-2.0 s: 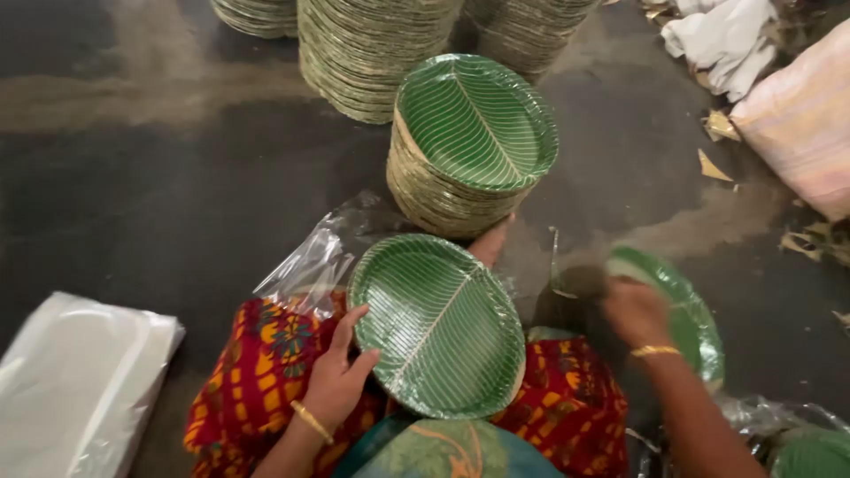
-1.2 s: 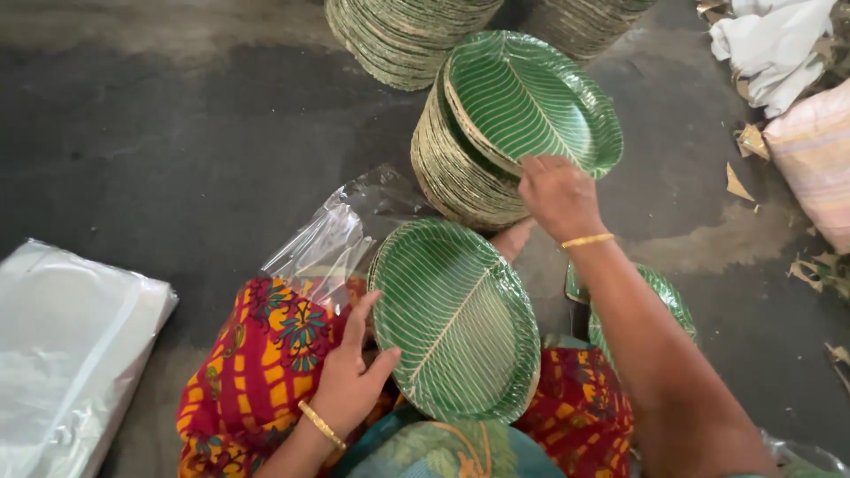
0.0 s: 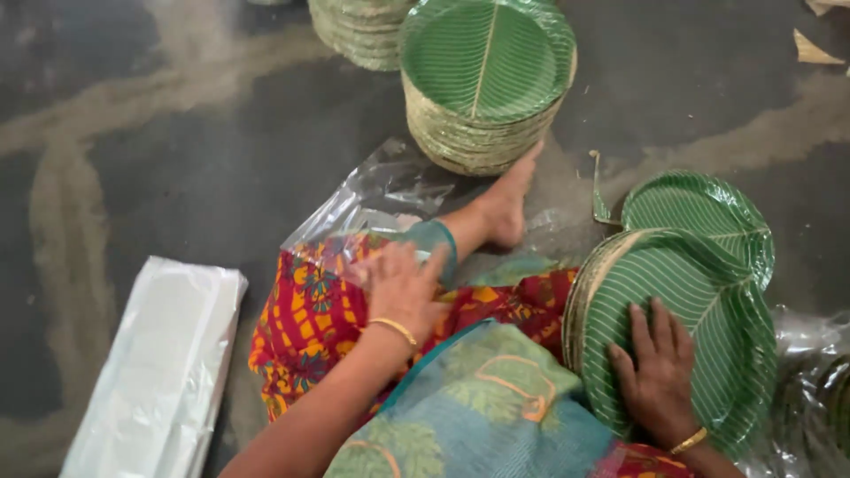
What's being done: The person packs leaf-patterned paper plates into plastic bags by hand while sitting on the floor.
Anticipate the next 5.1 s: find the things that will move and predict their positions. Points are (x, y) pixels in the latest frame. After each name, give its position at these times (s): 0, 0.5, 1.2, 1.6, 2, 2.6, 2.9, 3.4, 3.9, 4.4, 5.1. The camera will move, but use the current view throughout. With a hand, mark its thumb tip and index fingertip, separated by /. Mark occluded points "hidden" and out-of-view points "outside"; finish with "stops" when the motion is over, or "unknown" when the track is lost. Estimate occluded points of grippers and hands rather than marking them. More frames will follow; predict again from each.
bunch of green leaf-patterned plates: (671, 343) (675, 334) (631, 320) (637, 335) (637, 335) (637, 335) (637, 335) (667, 302) (557, 267) (565, 340) outside
clear plastic bag: (372, 212) (344, 270) (315, 271) (340, 277) (342, 302) (366, 270) (434, 204) (592, 227) (548, 253) (515, 320) outside
left hand: (442, 304)/(441, 244) (361, 353)/(368, 339) (401, 278)/(401, 278) (417, 296)/(395, 299) (401, 278)/(400, 272) (358, 175)/(338, 160) (327, 227)/(344, 207) (527, 325)/(566, 302) (416, 328)/(435, 307) (367, 300)/(363, 260) (600, 155)/(580, 170)
right hand: (614, 348)/(635, 308) (572, 352)/(574, 308) (581, 301)/(574, 277) (459, 277)/(456, 270) (420, 288)/(413, 268) (382, 249)/(370, 221) (537, 184)/(545, 188) (675, 211)/(668, 205) (625, 409)/(636, 360) (600, 404)/(604, 294) outside

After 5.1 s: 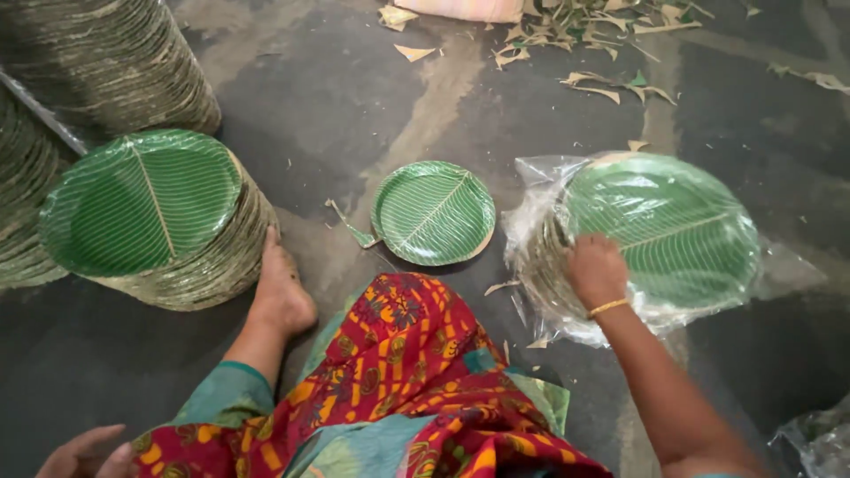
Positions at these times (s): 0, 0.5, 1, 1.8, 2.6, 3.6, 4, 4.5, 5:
bunch of green leaf-patterned plates: (660, 232) (578, 243) stops
green leaf-patterned plate: (433, 212) (433, 212) (433, 212) (433, 212) (433, 212) (433, 212) (433, 212) (409, 231) (179, 417)
clear plastic bag: (660, 236) (566, 246) stops
bunch of green leaf-patterned plates: (141, 202) (141, 202) (141, 202) (135, 212) (194, 407) (192, 403) outside (200, 422) (218, 402)
left hand: (272, 229)/(285, 241) (192, 327)/(201, 322) (194, 434)/(158, 436) (188, 406)/(216, 393) (147, 465)/(111, 426) outside outside outside outside/(108, 462)
right hand: (567, 249)/(578, 240) (358, 309)/(354, 280) (370, 334)/(367, 306) (151, 288)/(157, 277) (197, 461)/(190, 458) (265, 378)/(247, 376) (298, 470)/outside (419, 277)/(418, 274) (236, 404)/(239, 397)

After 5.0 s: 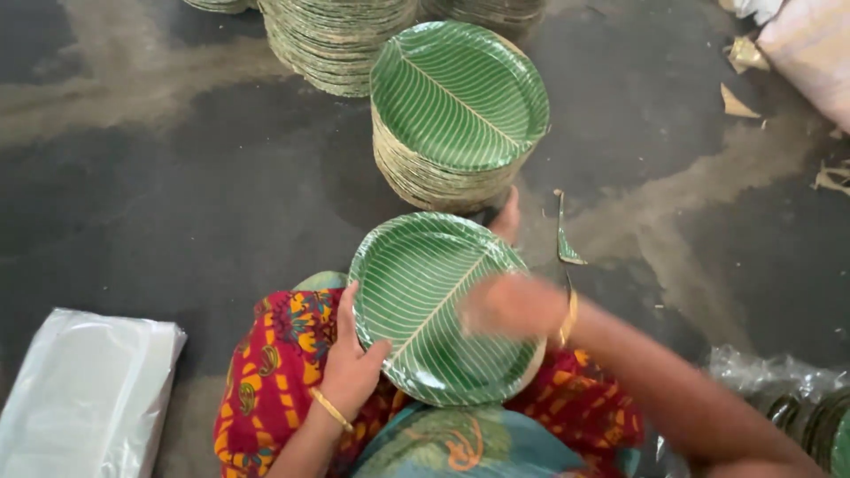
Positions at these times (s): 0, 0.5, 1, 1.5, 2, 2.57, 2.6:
green leaf-patterned plate: (445, 308) (423, 304) hidden hidden hidden hidden hidden
bunch of green leaf-patterned plates: (448, 309) (410, 301) (413, 341) (541, 342) (681, 403) (682, 384) (685, 384)
few green leaf-patterned plates: (460, 96) (420, 93) (430, 222) (538, 351) hidden hidden hidden
left hand: (387, 343)/(353, 285) (382, 333)/(349, 282) (389, 315)/(350, 276) (469, 358)/(437, 299) (458, 375)/(465, 351) (465, 380)/(469, 362) (467, 381)/(471, 363)
right hand: (473, 329)/(474, 324) (441, 179)/(445, 167) (447, 315)/(439, 302) (486, 396)/(469, 346) (596, 391)/(610, 354) (550, 415)/(553, 370) (551, 415)/(553, 370)

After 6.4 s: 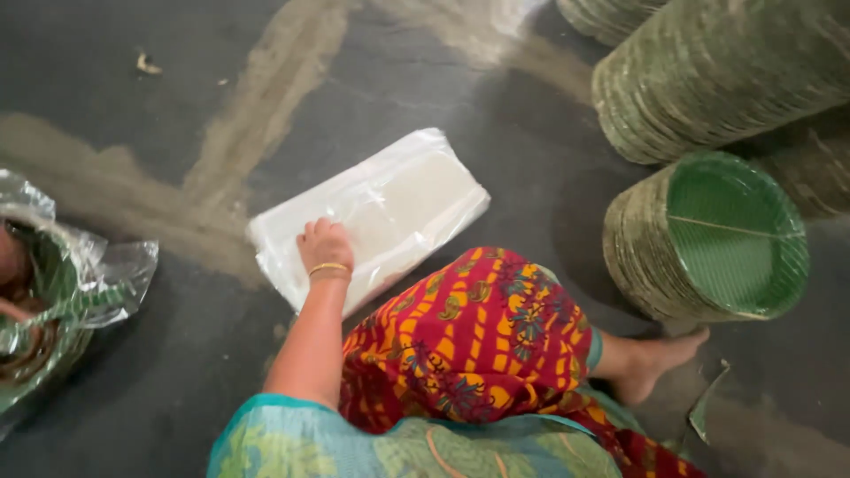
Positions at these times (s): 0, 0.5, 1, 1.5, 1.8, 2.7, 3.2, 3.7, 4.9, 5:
clear plastic bag: (372, 219) (376, 219) (522, 271) (556, 328) (592, 357) (620, 330) (661, 408) (688, 448) (645, 424) (638, 418)
left hand: (340, 233)/(341, 235) (378, 230)/(376, 223) (572, 349)/(579, 340) (585, 377)/(605, 374) (614, 409)/(606, 398) (652, 245)/(648, 240) (716, 429)/(718, 414) (698, 425)/(684, 413) (642, 401)/(637, 388) (634, 394)/(635, 387)

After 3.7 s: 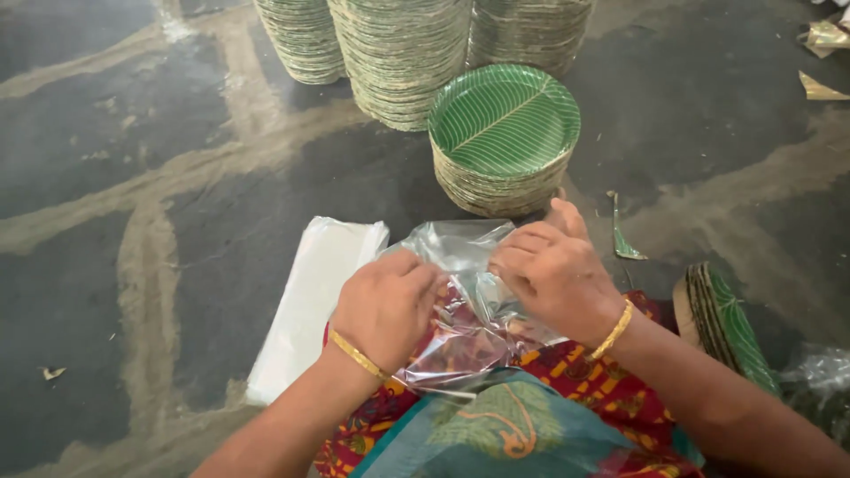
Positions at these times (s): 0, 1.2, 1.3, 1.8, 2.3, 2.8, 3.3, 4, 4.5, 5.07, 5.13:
bunch of green leaf-patterned plates: (724, 325) (724, 325) (724, 325) (724, 325) (724, 325) (729, 347) (732, 360) (732, 360) (620, 330) (536, 288) (535, 289)
clear plastic bag: (458, 303) (437, 311) (430, 310) (407, 293) (454, 246) (512, 259) (495, 267) (530, 272) (594, 268) (547, 259) (546, 263)
left hand: (441, 285)/(432, 285) (440, 295)/(435, 289) (437, 294)/(435, 289) (383, 194)/(365, 182) (340, 257)/(361, 220) (504, 313)/(499, 290) (535, 374)/(544, 308) (563, 376)/(591, 353) (502, 323)/(518, 311) (422, 372)/(433, 358) (437, 334)/(446, 315)
right hand: (496, 269)/(497, 267) (470, 266)/(474, 253) (454, 292)/(455, 283) (449, 318)/(446, 299) (546, 230)/(558, 205) (700, 354)/(742, 300) (566, 264)/(566, 243) (596, 262)/(602, 262) (703, 252)/(712, 249) (645, 338)/(646, 337) (641, 346)/(640, 342)

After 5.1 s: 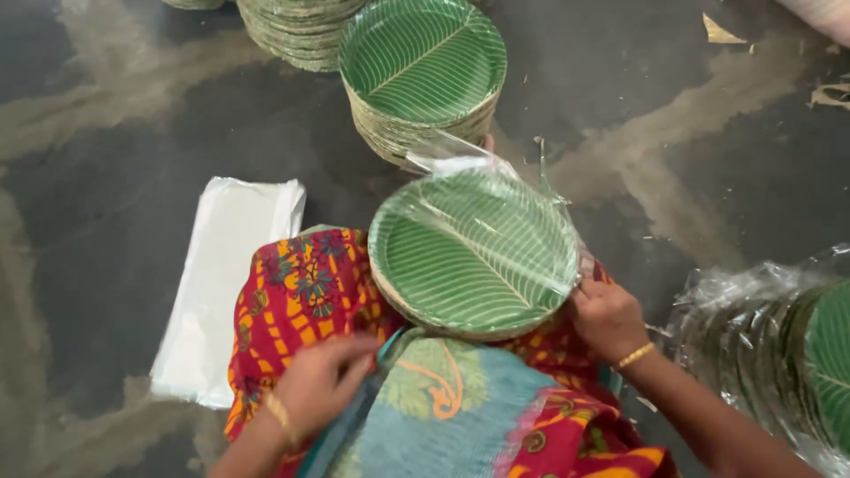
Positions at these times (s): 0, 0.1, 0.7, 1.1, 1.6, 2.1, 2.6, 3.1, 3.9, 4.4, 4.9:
bunch of green leaf-patterned plates: (474, 255) (473, 256) (449, 253) (437, 300) (421, 364) outside hidden hidden hidden hidden hidden
clear plastic bag: (485, 226) (484, 229) (458, 247) (437, 305) (381, 351) outside hidden hidden hidden hidden hidden
clear plastic bag: hidden hidden hidden (454, 217) (454, 217) (454, 217) (432, 231) (367, 207) stops
bunch of green leaf-patterned plates: (422, 58) (422, 58) (422, 58) (422, 58) (422, 58) (422, 58) (422, 58) (416, 77) (429, 265) (223, 206) (318, 319)
left hand: (362, 353)/(372, 336) (375, 312)/(384, 290) (343, 340)/(335, 340) (255, 316)/(245, 309) (324, 313)/(324, 291) (305, 258)/(310, 250) (404, 274)/(400, 246) (409, 260)/(416, 252) (397, 297)/(382, 236) (89, 340)/(50, 326) (230, 366)/(178, 318)
right hand: (576, 297)/(577, 296) (572, 305)/(571, 301) (565, 341)/(567, 338) (618, 305)/(624, 287) (480, 410)/(471, 337) outside (561, 230)/(568, 209) (415, 152)/(418, 145) (427, 299)/(408, 289) (484, 287)/(469, 276) (418, 182)/(416, 176)

